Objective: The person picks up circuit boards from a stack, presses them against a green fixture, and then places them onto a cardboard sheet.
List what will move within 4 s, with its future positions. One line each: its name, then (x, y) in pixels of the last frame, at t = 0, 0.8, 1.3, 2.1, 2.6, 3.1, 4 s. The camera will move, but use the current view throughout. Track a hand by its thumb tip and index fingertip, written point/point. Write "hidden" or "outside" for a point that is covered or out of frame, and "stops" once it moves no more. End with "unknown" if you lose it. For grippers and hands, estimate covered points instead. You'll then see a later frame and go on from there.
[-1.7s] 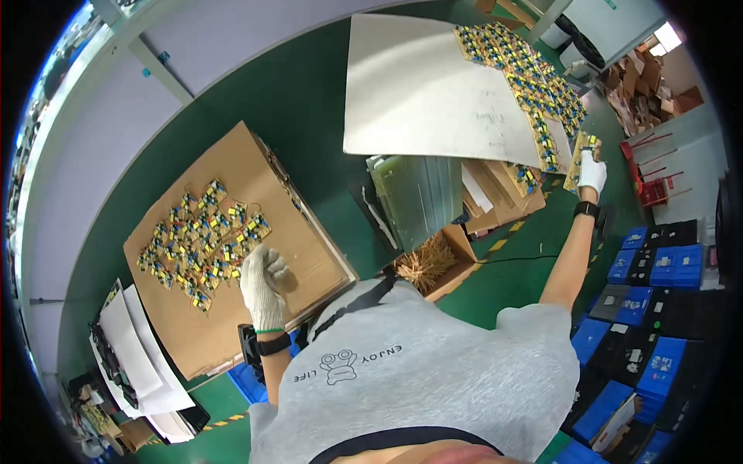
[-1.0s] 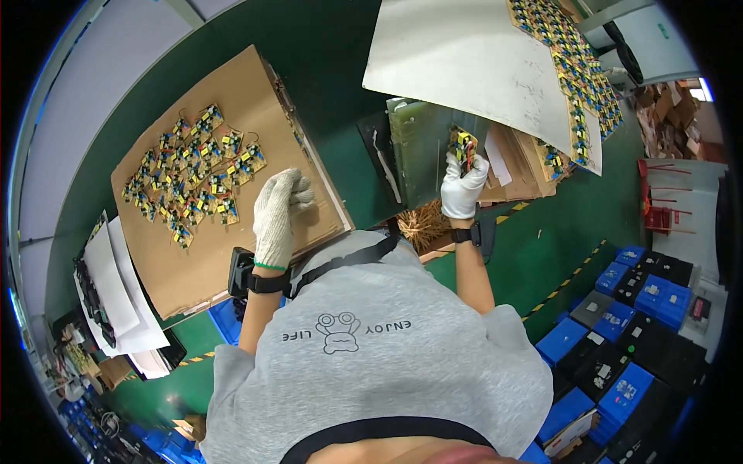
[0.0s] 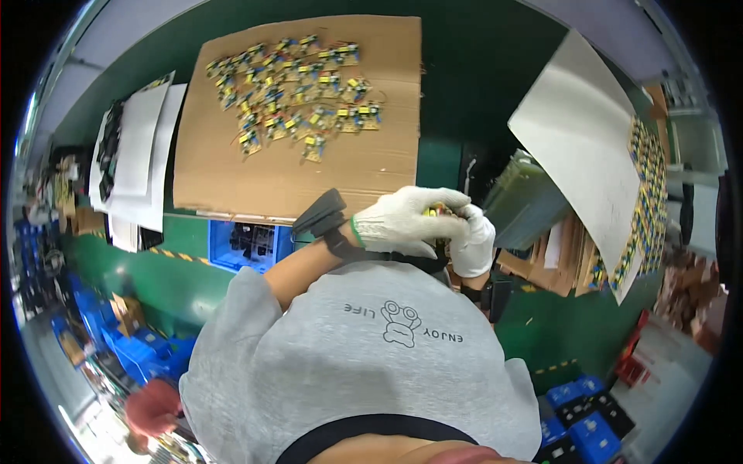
yellow circuit board strip: (439, 213) (294, 201) (322, 189) (304, 180) (313, 181) hidden hidden
left hand: (448, 231)/(456, 209) (271, 194)/(285, 178) (289, 176)/(307, 171) (266, 148)/(308, 153) (265, 137)/(300, 164) (288, 187)/(274, 156) (261, 146)/(249, 128)
right hand: (458, 217)/(464, 207) (352, 140)/(374, 132) (347, 152)/(337, 154) (399, 137)/(418, 133) (364, 140)/(341, 165) (405, 144)/(419, 151) (626, 253)/(627, 265)

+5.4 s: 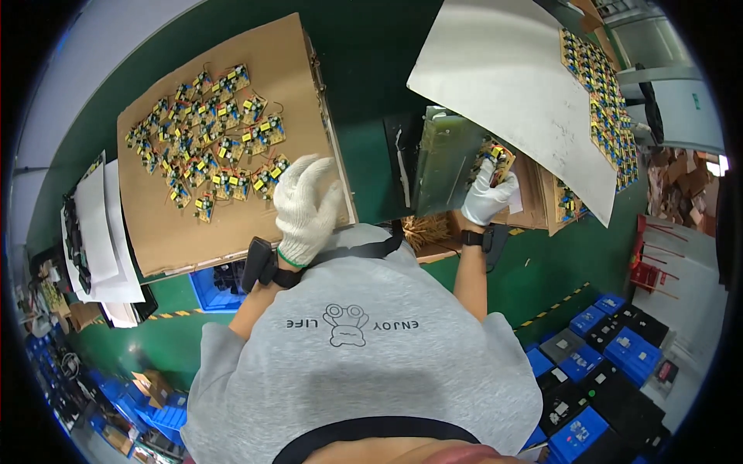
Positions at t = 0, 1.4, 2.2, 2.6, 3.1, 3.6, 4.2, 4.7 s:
yellow circuit board strip: (493, 161) (459, 184) (484, 172) (491, 160) (486, 160) (416, 168) (294, 223) (219, 249)
left hand: (336, 186)/(328, 164) (410, 217)/(407, 179) (399, 178)/(392, 119) (388, 171)/(373, 125) (398, 181)/(390, 141) (422, 211)/(408, 159) (295, 232)/(272, 208) (221, 257)/(206, 234)
right hand: (485, 158)/(493, 166) (487, 186)/(478, 167) (474, 177)/(480, 178) (484, 163)/(490, 165) (493, 161)/(490, 164) (455, 188)/(418, 179) (295, 183)/(294, 182) (217, 208)/(221, 221)

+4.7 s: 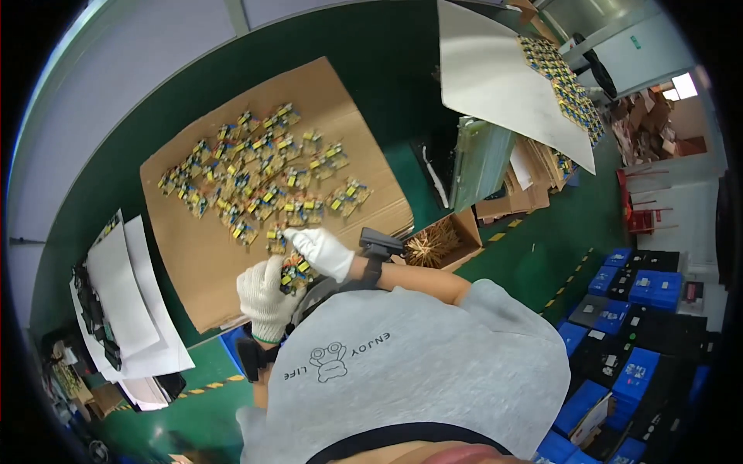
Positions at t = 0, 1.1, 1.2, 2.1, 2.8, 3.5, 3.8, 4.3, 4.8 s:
yellow circuit board strip: (297, 274) (216, 282) (203, 280) (212, 260) (231, 270) hidden hidden hidden hidden
left hand: (299, 282)/(285, 258) (226, 267)/(196, 253) (211, 264)/(188, 255) (225, 265)/(177, 243) (235, 272)/(201, 247) (232, 264)/(192, 246) (221, 239)/(197, 221) (200, 230)/(176, 228) (234, 217)/(204, 220)
right hand: (291, 232)/(291, 248) (194, 265)/(210, 265) (182, 264)/(194, 268) (191, 243)/(205, 242) (230, 232)/(236, 256) (266, 278)/(263, 261) (245, 263)/(243, 245) (520, 167)/(531, 160) (583, 153)/(588, 167)

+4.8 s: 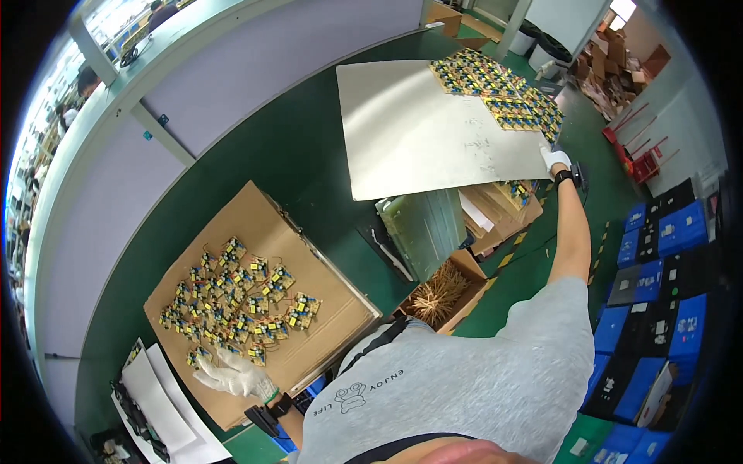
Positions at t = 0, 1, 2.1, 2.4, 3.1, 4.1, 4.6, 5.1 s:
yellow circuit board strip: (517, 122) (517, 153) (447, 212) (446, 201) (439, 212) (430, 256) (404, 287) (407, 270)
large white sheet: (435, 128) (442, 148) stops
left hand: (219, 351)/(198, 358) (249, 315)/(225, 315) (291, 305)/(261, 301) (292, 310)/(264, 306) (333, 291)/(307, 278) (428, 287)/(409, 270) (410, 287)/(400, 294) (390, 272)/(387, 278)
right hand: (538, 144)/(550, 155) (521, 163)/(536, 150) (431, 222)/(447, 215) (428, 205)/(449, 190) (438, 192)/(452, 183) (451, 239)/(431, 236) (411, 285)/(411, 276) (407, 247)/(401, 255)

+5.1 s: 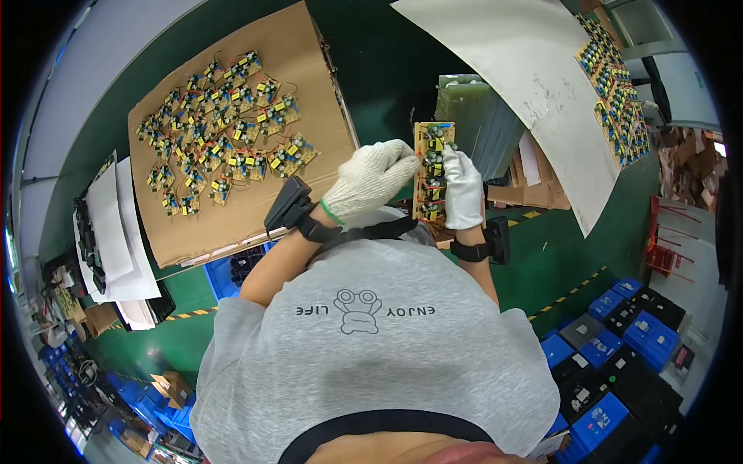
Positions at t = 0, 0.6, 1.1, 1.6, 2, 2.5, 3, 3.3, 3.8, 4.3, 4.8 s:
yellow circuit board strip: (433, 171) (493, 148) (502, 136) (501, 136) (496, 142) (433, 151) (320, 165) (266, 154) hidden hidden hidden
left hand: (415, 161)/(407, 166) (434, 164)/(430, 166) (403, 150)/(400, 160) (418, 168)/(411, 174) (432, 181)/(426, 186) (444, 195)/(418, 144) (328, 183)/(292, 154) (256, 172)/(223, 150) (241, 147)/(199, 119) (263, 146)/(206, 105) (271, 173)/(203, 127)
right hand: (447, 147)/(434, 151) (490, 151)/(496, 162) (505, 138)/(505, 152) (510, 134)/(508, 141) (517, 137)/(507, 138) (462, 158)/(437, 157) (320, 124)/(321, 136) (271, 79)/(286, 104) (290, 39)/(307, 39) (266, 82)/(260, 109) (320, 72)/(335, 70)

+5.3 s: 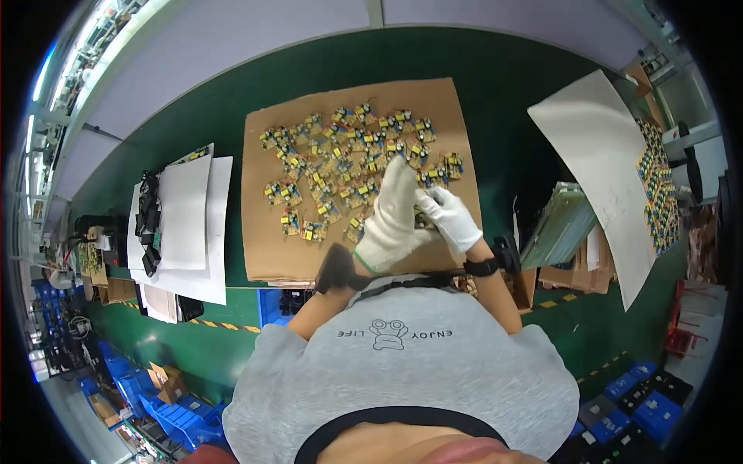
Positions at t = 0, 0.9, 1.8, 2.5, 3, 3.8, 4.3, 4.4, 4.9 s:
yellow circuit board strip: hidden hidden hidden hidden hidden (643, 230) (644, 231) (639, 226) (583, 233)
left hand: (427, 232)/(409, 171) (415, 240)/(409, 201) (407, 267)/(404, 229) (406, 269)/(400, 232) (382, 247)/(379, 234) (398, 237)/(380, 210) (484, 223)/(480, 191) (494, 227)/(491, 194) (476, 235)/(474, 206)
right hand: (416, 193)/(418, 202) (453, 113)/(458, 117) (468, 171)/(467, 151) (466, 164)/(472, 139) (502, 220)/(502, 209) (636, 231)/(643, 234) (637, 212)/(640, 209) (633, 215)/(632, 211) (565, 231)/(579, 232)

